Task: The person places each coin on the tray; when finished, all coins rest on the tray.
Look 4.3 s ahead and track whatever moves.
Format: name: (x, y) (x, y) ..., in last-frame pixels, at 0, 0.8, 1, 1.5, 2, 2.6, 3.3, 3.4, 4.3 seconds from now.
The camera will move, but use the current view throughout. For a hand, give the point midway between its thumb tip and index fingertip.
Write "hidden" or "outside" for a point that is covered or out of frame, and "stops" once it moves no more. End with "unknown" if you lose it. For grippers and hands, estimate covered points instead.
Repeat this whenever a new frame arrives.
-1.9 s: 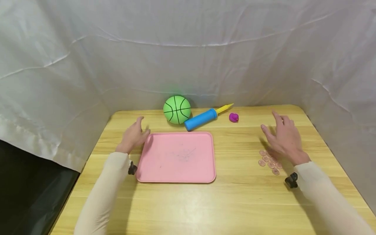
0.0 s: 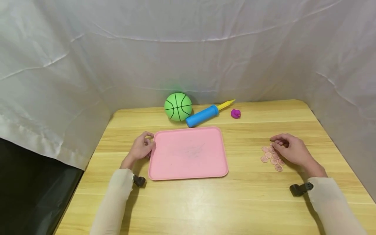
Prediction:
pink plastic tray: (189, 153) (204, 152) (207, 153) (212, 154) stops
copper coin: hidden hidden hidden hidden (272, 145) (271, 145) (269, 143) (268, 143) (233, 133)
left hand: (156, 140) (171, 137) (174, 136) (178, 136) stops
right hand: (272, 143) (272, 143) (271, 143) (271, 142) (271, 140) (269, 140) (269, 142) (269, 142) (236, 133)

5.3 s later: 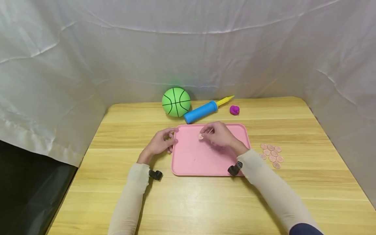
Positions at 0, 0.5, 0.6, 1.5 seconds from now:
copper coin: (200, 136) (191, 137) (189, 138) (187, 138)
right hand: (203, 134) (193, 135) (191, 135) (196, 126)

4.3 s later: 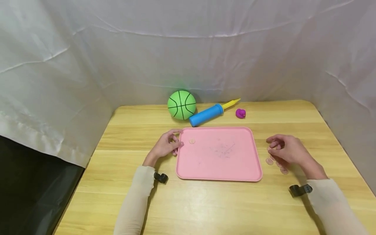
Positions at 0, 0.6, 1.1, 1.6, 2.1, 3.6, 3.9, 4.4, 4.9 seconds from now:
copper coin: (270, 150) (271, 150) (270, 148) (267, 146) (256, 145) (217, 141) (211, 141) (201, 141) (199, 141)
right hand: (268, 146) (268, 146) (267, 148) (266, 145) (256, 144) (219, 140) (213, 140) (204, 139) (201, 137)

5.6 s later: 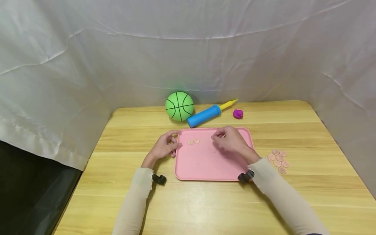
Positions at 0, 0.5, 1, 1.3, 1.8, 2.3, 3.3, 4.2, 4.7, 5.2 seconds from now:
copper coin: (276, 152) (276, 152) (276, 152) (276, 152) (276, 152) (276, 152) (275, 151) (275, 148) (270, 145) (251, 139)
right hand: (214, 138) (233, 136) (251, 135) (260, 137) (272, 147) (273, 150) (273, 146) (272, 149) (270, 143) (253, 138)

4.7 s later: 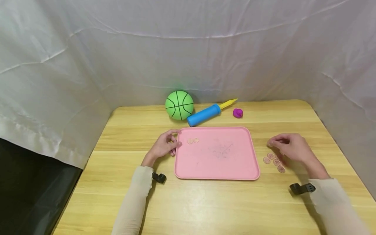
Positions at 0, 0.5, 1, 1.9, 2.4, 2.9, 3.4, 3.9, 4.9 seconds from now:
copper coin: (270, 144) (250, 138) (234, 139) (211, 138) (204, 139) stops
right hand: (270, 142) (252, 137) (236, 137) (213, 136) (204, 136) (204, 137) (211, 134) (226, 137) (259, 135)

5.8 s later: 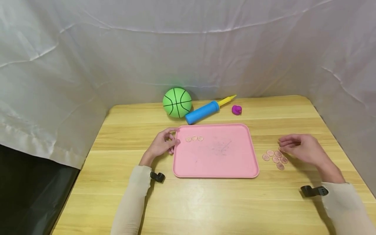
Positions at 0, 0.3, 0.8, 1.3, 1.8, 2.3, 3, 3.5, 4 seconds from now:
copper coin: (282, 149) (282, 149) (282, 149) (283, 149) (269, 149) (251, 146) (226, 138) (212, 136) (208, 137)
right hand: (279, 145) (280, 147) (279, 147) (280, 148) (268, 147) (252, 143) (227, 135) (214, 133) (208, 132)

